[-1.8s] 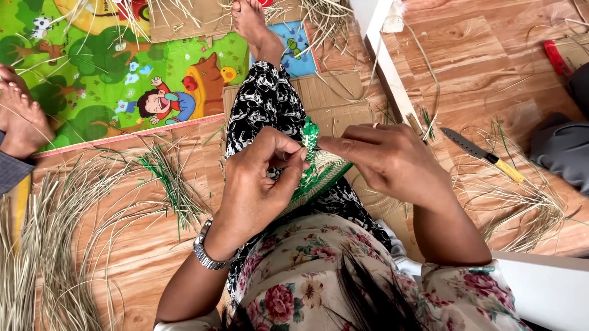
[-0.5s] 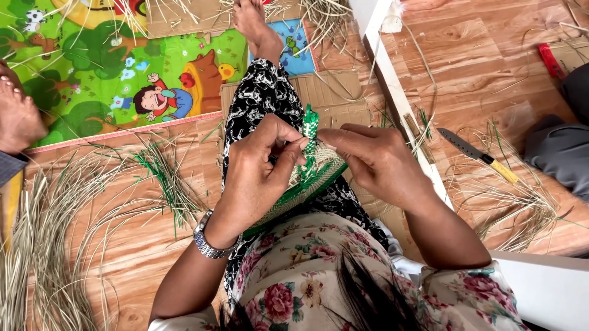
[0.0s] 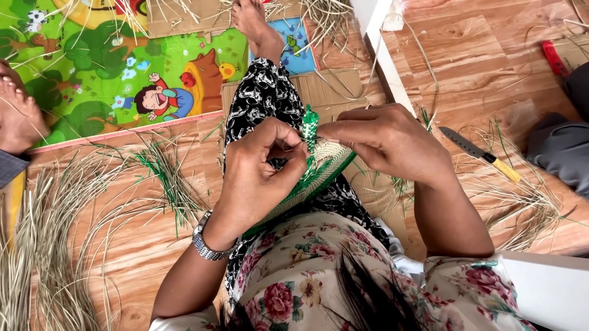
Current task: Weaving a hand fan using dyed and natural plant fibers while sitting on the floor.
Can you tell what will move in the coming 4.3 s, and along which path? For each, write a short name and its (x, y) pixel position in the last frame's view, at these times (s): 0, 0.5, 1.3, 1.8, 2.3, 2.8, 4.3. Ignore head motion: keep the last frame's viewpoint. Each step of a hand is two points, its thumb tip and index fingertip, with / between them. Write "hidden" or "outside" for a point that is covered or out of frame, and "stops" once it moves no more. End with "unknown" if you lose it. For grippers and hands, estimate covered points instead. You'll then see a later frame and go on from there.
green and cream woven hand fan: (318, 167) (316, 169) (315, 177) (313, 176) (314, 177) (311, 177) (321, 173)
black-handled weaving awl: hidden hidden (335, 145) (348, 135) (347, 135) (350, 148) (355, 140)
left hand: (301, 155)/(296, 151) (302, 160)/(295, 154) (312, 152)/(303, 144) (311, 154)/(306, 126) (311, 154)/(308, 129) (306, 153)/(305, 147) (310, 168)/(313, 139)
right hand: (342, 145)/(323, 134) (343, 144)/(319, 136) (329, 157)/(323, 145) (319, 143)/(330, 138) (321, 145)/(331, 133) (317, 152)/(327, 137) (329, 148)/(336, 144)

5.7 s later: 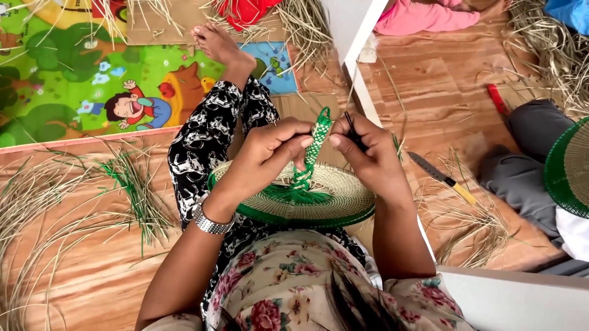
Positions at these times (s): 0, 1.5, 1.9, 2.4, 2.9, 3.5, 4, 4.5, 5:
green and cream woven hand fan: (299, 187) (295, 187) (295, 185) (298, 182) (291, 178) (283, 178) (288, 181) stops
black-handled weaving awl: (354, 134) (333, 145) (326, 141) (377, 162) hidden hidden (366, 152) (347, 147) (342, 153)
thin cream fiber strand: (305, 134) (299, 135) (297, 128) (299, 132) (290, 113) (288, 112) (293, 130) stops
left hand: (302, 138)/(323, 127) (312, 145)/(322, 134) (309, 141)/(319, 131) (306, 138)/(316, 126) (295, 118)/(309, 113) (293, 122)/(305, 108) (301, 136)/(307, 120) (297, 136)/(315, 120) (294, 139)/(315, 126)
right hand: (331, 137)/(332, 143) (339, 150)/(327, 145) (342, 148)/(323, 140) (352, 152)/(321, 141) (334, 136)/(307, 128) (332, 139)/(307, 123) (344, 149)/(314, 140) (332, 141)/(308, 139) (331, 151)/(310, 145)

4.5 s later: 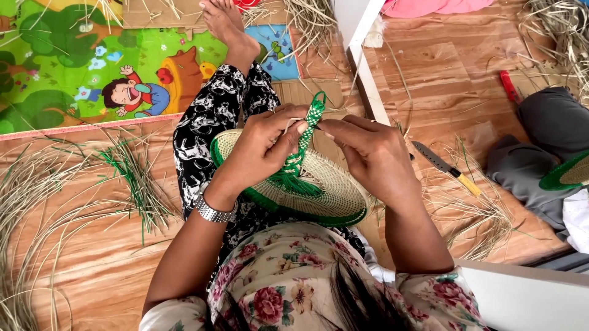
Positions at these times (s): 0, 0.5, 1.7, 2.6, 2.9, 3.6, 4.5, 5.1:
black-handled weaving awl: (354, 140) (349, 146) (334, 141) (332, 139) (332, 139) (354, 146) (331, 143) (329, 143)
thin cream fiber strand: (296, 120) (297, 123) hidden (274, 132) (285, 127) (295, 116) (290, 128) (291, 128)
left hand: (304, 128)/(322, 111) (300, 131)/(322, 117) (280, 166)/(298, 156) (283, 138)/(282, 132) (286, 141)/(281, 133) (287, 133)/(284, 130) (293, 142)/(286, 132) (292, 140)/(287, 135)
right hand: (338, 134)/(315, 131) (338, 144)/(317, 137) (322, 136)/(309, 103) (319, 135)/(308, 101) (320, 134)/(306, 102) (321, 139)/(334, 121) (303, 146)/(304, 133) (302, 146)/(303, 132)

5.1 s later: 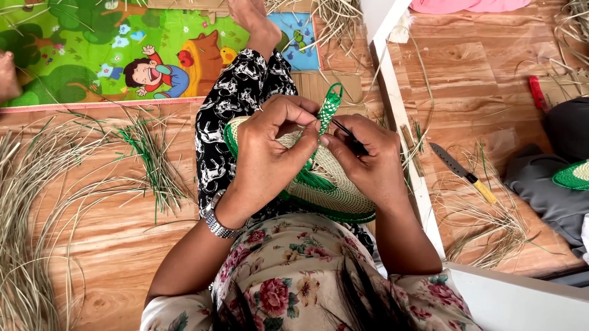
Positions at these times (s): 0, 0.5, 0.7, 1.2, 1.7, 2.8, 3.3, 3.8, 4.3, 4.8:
thin cream fiber strand: (316, 120) (312, 120) (310, 120) (307, 119) (310, 117) (305, 122) (303, 122) (302, 125) (313, 123) (320, 131)
left hand: (315, 134)/(311, 128) (312, 131)/(307, 131) (314, 129)/(314, 127) (315, 129)/(310, 124) (316, 131)/(318, 120) (316, 126)/(314, 119) (316, 126)/(314, 119) (311, 129)/(311, 125) (325, 126)/(323, 119) (328, 134)/(327, 126)
right hand: (324, 141)/(326, 126) (321, 142)/(324, 125) (323, 141)/(326, 124) (322, 140)/(326, 130) (325, 140)/(328, 125) (324, 132)/(327, 125) (322, 134)/(325, 126) (318, 133)/(320, 128) (363, 132)/(342, 115) (368, 145)/(342, 123)

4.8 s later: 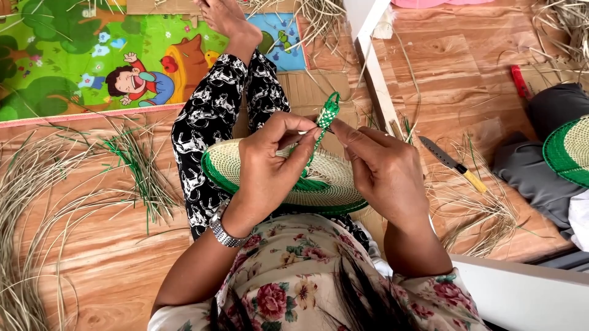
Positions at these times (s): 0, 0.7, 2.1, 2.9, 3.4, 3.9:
black-handled weaving awl: (333, 132) (336, 136) (352, 144) (349, 145) (346, 147) (358, 155)
thin cream fiber strand: (306, 131) (301, 137) (302, 133) (300, 132) (299, 132) (323, 144)
left hand: (314, 135)/(312, 127) (305, 137)/(309, 134) (312, 134)/(311, 130) (311, 131)/(308, 127) (312, 130)/(311, 128) (323, 147)/(323, 143)
right hand: (355, 142)/(327, 123) (357, 137)/(326, 129) (319, 142)/(324, 132) (316, 141)/(322, 133) (315, 143)/(320, 133) (329, 149)/(331, 140)

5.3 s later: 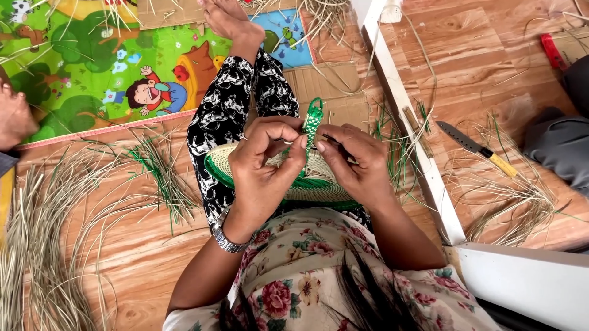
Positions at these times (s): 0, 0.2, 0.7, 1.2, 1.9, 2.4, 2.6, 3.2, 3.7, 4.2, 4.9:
thin cream fiber strand: (291, 142) (291, 143) (292, 140) (296, 137) (298, 137) (293, 136) (293, 136) (285, 136) (288, 131) stops
right hand: (320, 139)/(316, 130) (319, 139)/(315, 130) (318, 143)/(314, 132) (319, 145)/(322, 128) (315, 142)/(318, 126) (313, 139)/(317, 123) (312, 140)/(317, 124) (307, 145)/(310, 125) (310, 139)/(311, 124) (308, 139)/(309, 124) (304, 140)/(305, 123)

